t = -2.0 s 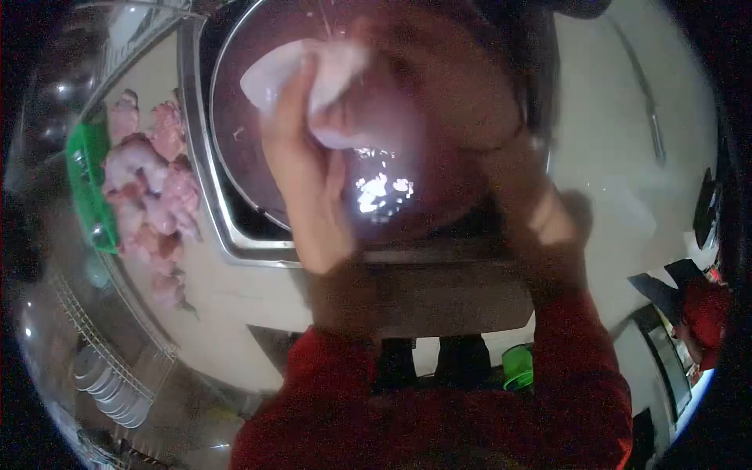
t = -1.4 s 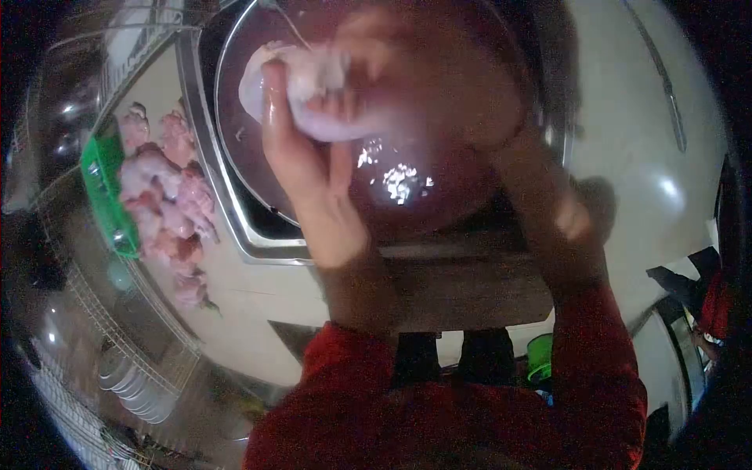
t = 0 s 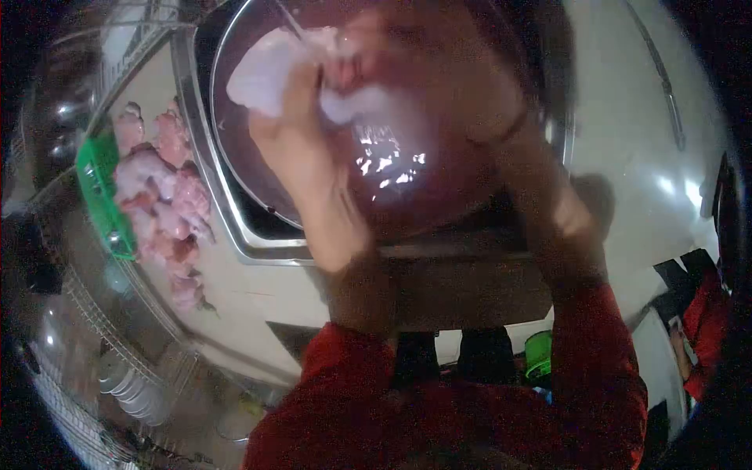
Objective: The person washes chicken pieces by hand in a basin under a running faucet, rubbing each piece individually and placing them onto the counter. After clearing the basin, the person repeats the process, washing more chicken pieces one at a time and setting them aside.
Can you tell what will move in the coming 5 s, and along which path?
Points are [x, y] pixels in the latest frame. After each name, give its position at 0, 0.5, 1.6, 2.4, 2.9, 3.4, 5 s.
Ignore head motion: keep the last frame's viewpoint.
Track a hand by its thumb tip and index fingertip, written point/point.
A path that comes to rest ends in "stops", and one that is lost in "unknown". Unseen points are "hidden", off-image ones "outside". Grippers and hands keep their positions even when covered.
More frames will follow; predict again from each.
pale raw chicken wing: [300, 73] [297, 78] [301, 79] [283, 83] [270, 82] [279, 78] [302, 83]
left hand: [314, 58]/[308, 49] [316, 62]/[301, 46] [316, 65]/[305, 52] [293, 69]/[286, 62] [284, 63]/[270, 56] [299, 62]/[280, 53] [332, 73]/[308, 56]
right hand: [354, 37]/[352, 45] [363, 43]/[361, 43] [372, 42]/[356, 31] [337, 62]/[334, 71] [346, 56]/[334, 54] [348, 57]/[345, 51] [349, 68]/[337, 60]

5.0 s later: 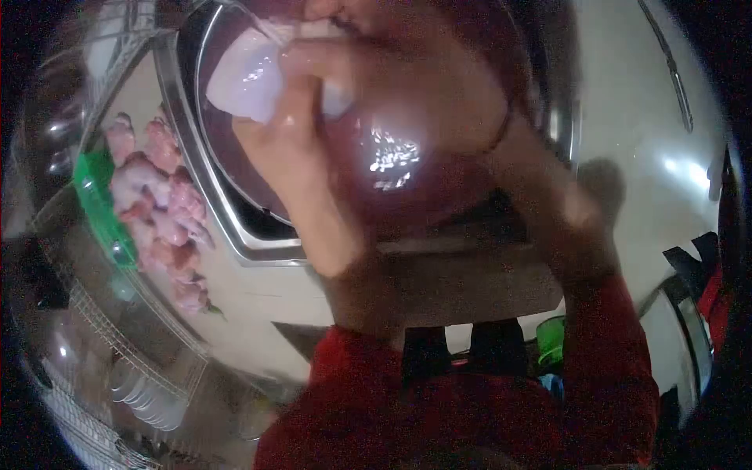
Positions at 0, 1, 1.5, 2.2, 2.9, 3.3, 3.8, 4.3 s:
pale raw chicken wing: [273, 70] [255, 88] [244, 82] [259, 68] [262, 68] [267, 65] [250, 73] [244, 73]
left hand: [307, 57]/[282, 42] [254, 67]/[232, 50] [259, 59]/[241, 51] [275, 47]/[265, 37] [272, 41]/[263, 38] [282, 38]/[274, 35] [259, 46]/[250, 41] [258, 47]/[242, 38]
right hand: [318, 43]/[306, 39] [344, 50]/[361, 47] [322, 90]/[318, 52] [330, 56]/[344, 41] [321, 48]/[332, 31] [317, 56]/[330, 42] [324, 63]/[337, 40] [333, 17]/outside

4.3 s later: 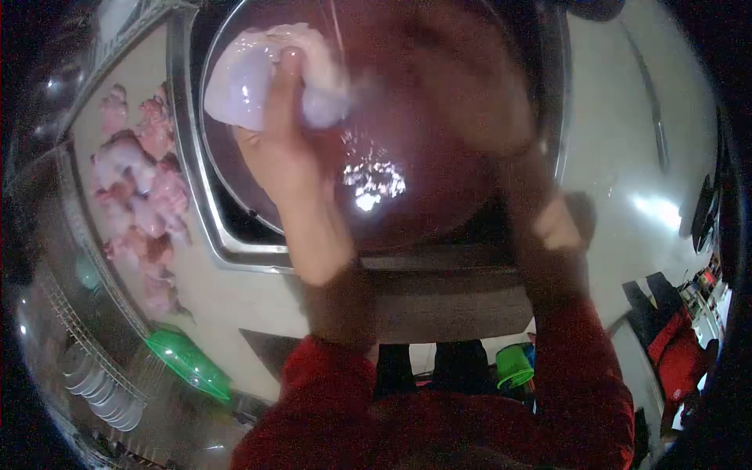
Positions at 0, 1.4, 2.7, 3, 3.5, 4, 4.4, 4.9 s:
pale raw chicken wing: [275, 75] [288, 76] [307, 76] [286, 77] [329, 67] [313, 105] [323, 78] [304, 94]
left hand: [297, 54]/[278, 40] [318, 57]/[302, 43] [325, 52]/[311, 41] [298, 58]/[293, 47] [264, 57]/[304, 34] [299, 120]/[267, 94] [305, 68]/[276, 44] [326, 58]/[301, 34]
right hand: [376, 45]/[365, 24] [385, 53]/[383, 36] [352, 77]/[348, 41] [349, 100]/[358, 79] [394, 22]/[385, 35] [345, 60]/[327, 39] [319, 54]/[316, 41] [301, 56]/[298, 48]

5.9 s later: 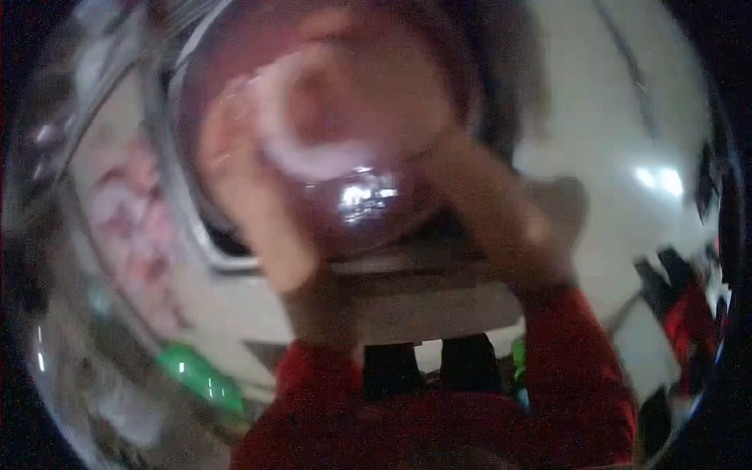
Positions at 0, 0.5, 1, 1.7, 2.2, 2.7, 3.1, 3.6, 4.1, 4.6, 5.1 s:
pale raw chicken wing: [308, 117] [289, 98] [283, 110] [287, 110] [259, 109] [255, 99] [250, 99] [263, 99] [256, 100] [253, 116] [257, 111]
left hand: [251, 116]/[224, 101] [229, 90]/[228, 76] [223, 99]/[220, 87] [267, 102]/[255, 75] [246, 90]/[232, 81] [260, 92]/[244, 84] [252, 91]/[240, 87] [263, 94]/[249, 83] [262, 93]/[251, 84] [225, 102]/[221, 91] [246, 100]/[239, 93]
right hand: [296, 96]/[295, 81] [266, 68]/[268, 50] [320, 80]/[287, 42] [269, 34]/[259, 32] [273, 63]/[271, 57] [269, 86]/[286, 61] [268, 74]/[275, 52] [266, 72]/[274, 43] [261, 81]/[278, 52] [265, 77]/[282, 50] [263, 79]/[263, 73]

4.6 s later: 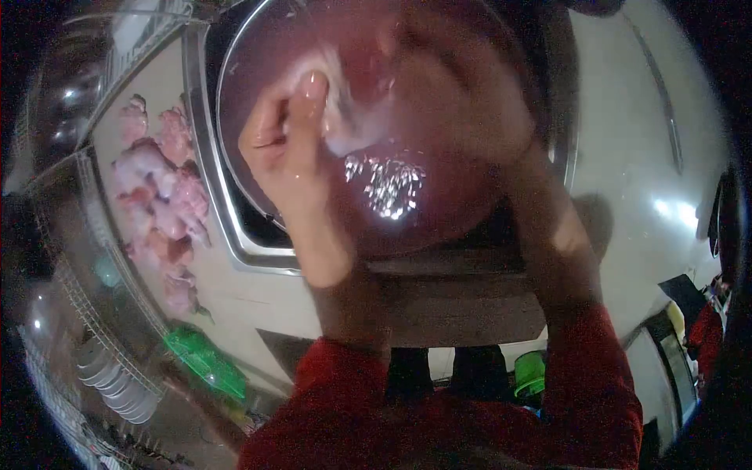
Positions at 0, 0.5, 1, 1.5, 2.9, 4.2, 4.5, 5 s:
pale raw chicken wing: [341, 103] [351, 99] [358, 98] [373, 91] [347, 90] [355, 95] stops
left hand: [312, 82]/[307, 70] [339, 85]/[329, 76] [335, 84]/[337, 70] [347, 74]/[346, 63] [296, 81]/[313, 69] [295, 77]/[299, 67] [314, 74]/[316, 71] [320, 74]/[323, 64]
right hand: [372, 66]/[383, 42] [372, 67]/[363, 61] [372, 54]/[361, 61] [368, 67]/[369, 74] [357, 86]/[358, 61] [367, 69]/[363, 55] [372, 49]/[367, 44] [371, 69]/[370, 58]

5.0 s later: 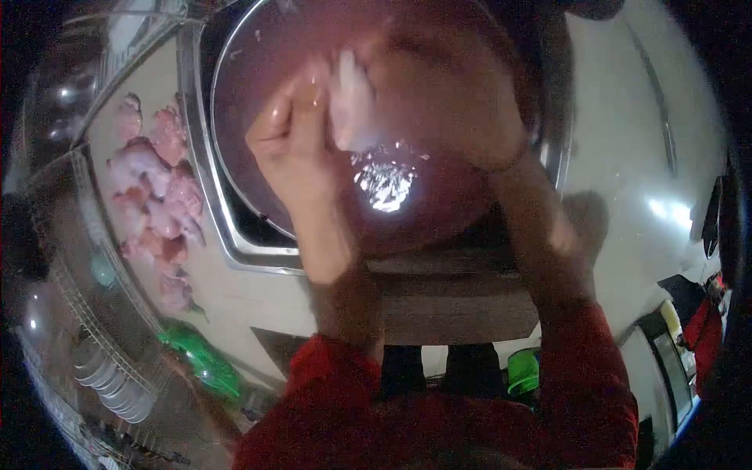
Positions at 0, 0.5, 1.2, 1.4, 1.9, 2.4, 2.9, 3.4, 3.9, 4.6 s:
pale raw chicken wing: [350, 98] [358, 99] [360, 102] [354, 101] [348, 101] [344, 103] [354, 105] [351, 108] stops
left hand: [312, 77]/[316, 67] [326, 79]/[336, 68] [338, 82]/[334, 70] [326, 81]/[328, 70] [321, 87]/[324, 73] [313, 84]/[318, 75] [319, 88]/[330, 81] stops
right hand: [362, 74]/[361, 62] [367, 76]/[368, 80] [368, 81]/[369, 78] [380, 56]/[365, 56] [376, 43]/[368, 54] [373, 46]/[372, 48] [350, 83]/[363, 57] [355, 107]/[366, 81] [364, 107]/[359, 94] [354, 97]/[359, 64]

